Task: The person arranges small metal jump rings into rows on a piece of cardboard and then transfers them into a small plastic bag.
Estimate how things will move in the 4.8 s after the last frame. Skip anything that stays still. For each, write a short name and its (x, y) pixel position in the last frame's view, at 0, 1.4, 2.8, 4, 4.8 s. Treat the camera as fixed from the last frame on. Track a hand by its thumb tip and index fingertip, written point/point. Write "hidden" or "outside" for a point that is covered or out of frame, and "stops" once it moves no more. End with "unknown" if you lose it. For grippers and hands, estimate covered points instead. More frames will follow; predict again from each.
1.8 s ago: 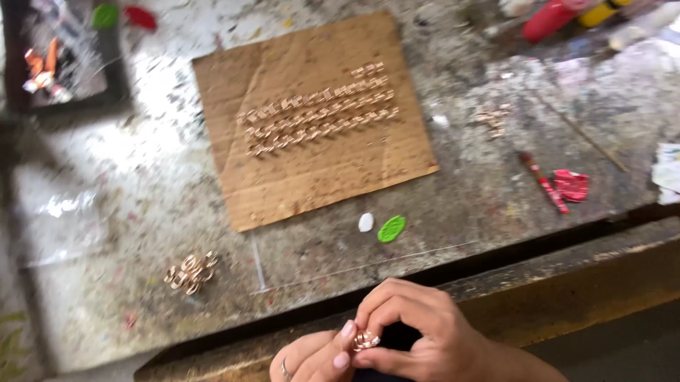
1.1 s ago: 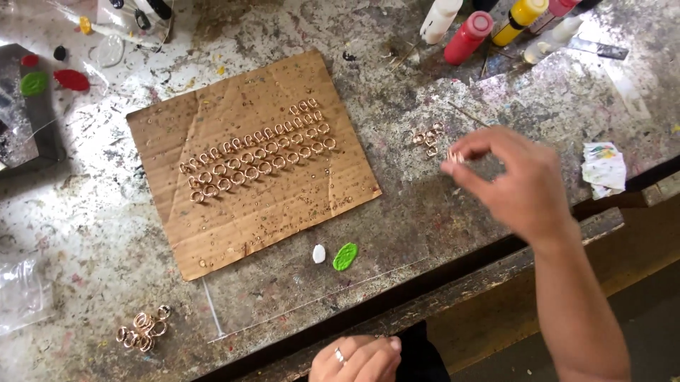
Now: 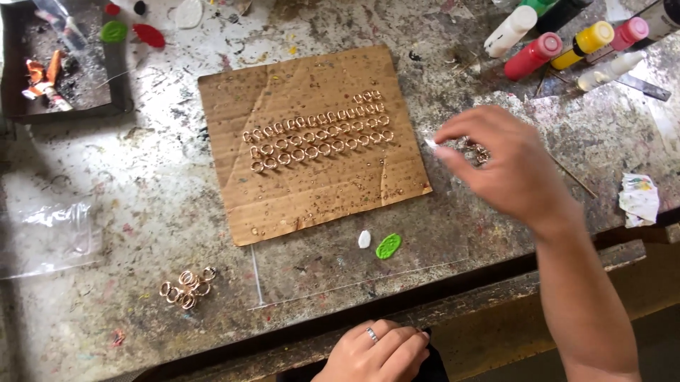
small bunch of rose-gold rings: (376, 137) (372, 140) (337, 252) (324, 354) (327, 355)
left hand: (430, 348)/(422, 337) (422, 354)/(415, 344) (356, 353)/(352, 339) (343, 362)/(330, 342) (334, 366)/(328, 346)
right hand: (436, 156)/(437, 141) (386, 145)/(385, 133) (347, 256)/(353, 256) (341, 358)/(328, 352) (335, 362)/(340, 355)

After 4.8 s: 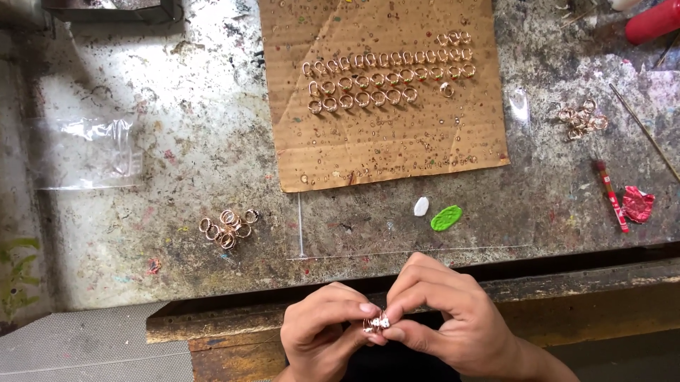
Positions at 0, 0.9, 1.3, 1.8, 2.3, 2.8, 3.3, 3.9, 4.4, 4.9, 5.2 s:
small bunch of rose-gold rings: (376, 323) (387, 331) (390, 331) (388, 332) (386, 331) (392, 335) (391, 344) (408, 331) (619, 135) (600, 124) (599, 123)
left hand: (377, 333)/(372, 312) (381, 340)/(379, 330) (381, 337)/(381, 330) (380, 331)/(378, 328) (378, 328)/(377, 324) (386, 331)/(383, 321) (396, 361)/(380, 334) (398, 333)/(396, 324) (415, 327)/(415, 335) (398, 338)/(390, 329) (391, 333)/(389, 328)
right hand: (386, 332)/(388, 324) (395, 337)/(391, 330) (396, 332)/(392, 326) (394, 332)/(393, 329) (392, 332)/(392, 327) (386, 342)/(397, 334) (394, 350)/(400, 343) (410, 344)/(413, 330) (605, 144)/(630, 139) (602, 131)/(613, 123) (612, 123)/(615, 122)

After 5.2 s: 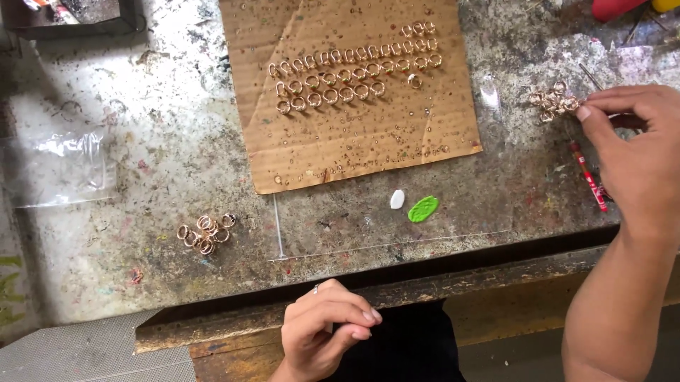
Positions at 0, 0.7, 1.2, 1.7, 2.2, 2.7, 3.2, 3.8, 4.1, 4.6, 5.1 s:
small bunch of rose-gold rings: (414, 81) (414, 81) (414, 81) (406, 84) (378, 95) (377, 98) (374, 105) (375, 105) (372, 101) (390, 122) (573, 86)
left hand: (370, 327)/(369, 323) (365, 355)/(365, 350) (352, 321)/(347, 317) (318, 346)/(323, 340) (308, 334)/(315, 335) (310, 326)/(332, 333) (314, 321)/(337, 323) (315, 320)/(338, 321) (316, 318)/(338, 321) (313, 310)/(336, 327) (323, 296)/(343, 326)
right hand: (585, 104)/(588, 103) (614, 115)/(623, 108) (433, 106)/(439, 81) (414, 91)/(422, 83) (390, 98)/(396, 86) (392, 100)/(395, 83) (381, 118)/(382, 98) (384, 116)/(389, 99) (376, 113)/(370, 87) (397, 135)/(394, 118) (583, 91)/(575, 79)

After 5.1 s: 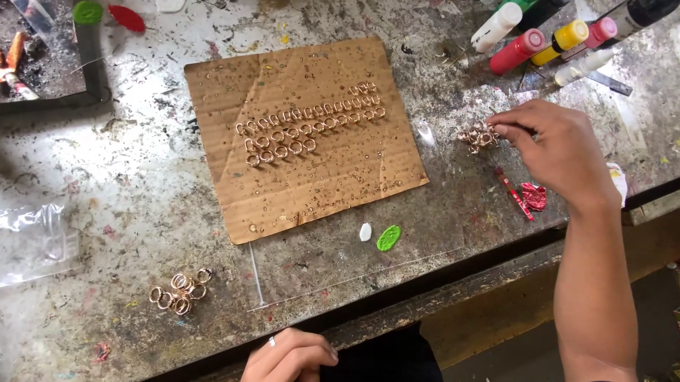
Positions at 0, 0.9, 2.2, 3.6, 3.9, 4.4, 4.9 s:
small bunch of rose-gold rings: (295, 147) (299, 151) (271, 163) (317, 379) (319, 380) (323, 380) (353, 366)
left hand: (312, 339)/(335, 366) (301, 357)/(329, 367) (308, 361)/(328, 369) (319, 363)/(313, 367) (322, 366)/(315, 369) (318, 376)/(317, 372) (343, 362)/(342, 352)
right hand: (498, 130)/(490, 121) (317, 163)/(298, 150) (279, 174)/(278, 163) outside/(312, 379) outside/(313, 380) (332, 378)/(321, 379) (356, 375)/(353, 364)

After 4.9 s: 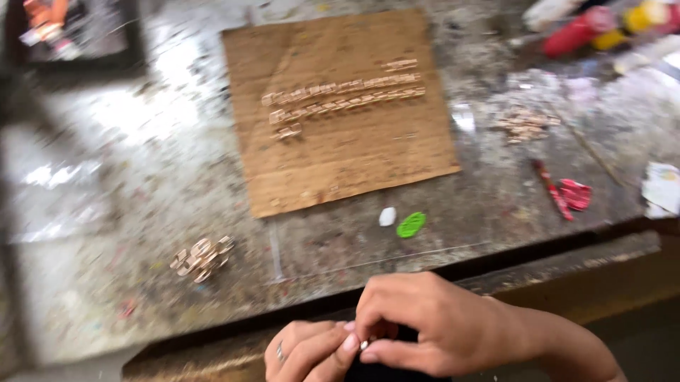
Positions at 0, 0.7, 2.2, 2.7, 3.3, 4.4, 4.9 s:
small bunch of rose-gold rings: (363, 344) (528, 128) hidden hidden hidden hidden hidden
pair of rose-gold rings: (286, 133) (286, 133) (299, 139) (445, 121) (523, 120) hidden hidden
large bunch of rose-gold rings: (351, 103) (351, 103) (351, 103) (351, 103) (351, 103) (355, 107) (339, 117)
left hand: (353, 340)/(353, 330) (390, 311)/(381, 310) (383, 328)/(377, 320) (387, 326)/(379, 321) (390, 322)/(382, 316) (384, 328)/(377, 323) (382, 331)/(375, 323)
right hand: (366, 353)/(363, 342) (537, 132)/(537, 121) (298, 152)/(310, 149) (451, 131)/(450, 133) (529, 123)/(536, 114) (372, 128)/(363, 101) (351, 129)/(328, 105)

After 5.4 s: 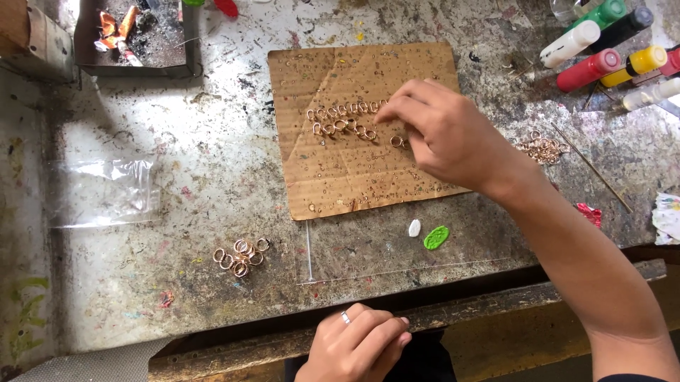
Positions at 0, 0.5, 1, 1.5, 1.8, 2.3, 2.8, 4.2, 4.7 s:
large bunch of rose-gold rings: (374, 134) (376, 132) (378, 136) (363, 140) (360, 141) (387, 148) (396, 155) (414, 163) (414, 163)
left hand: (408, 331)/(401, 325) (409, 332)/(401, 325) (408, 331)/(401, 323) (407, 331)/(401, 325) (407, 332)/(400, 324) (407, 330)/(401, 325) (392, 325)/(399, 322) (383, 327)/(405, 311) (333, 334)/(309, 319)
right hand: (406, 120)/(381, 121) (410, 121)/(384, 116) (411, 134)/(381, 138) (370, 145)/(345, 133) (359, 153)/(334, 134) (392, 185)/(360, 160) (400, 169)/(389, 161) (449, 180)/(427, 163) (478, 303)/(493, 300)

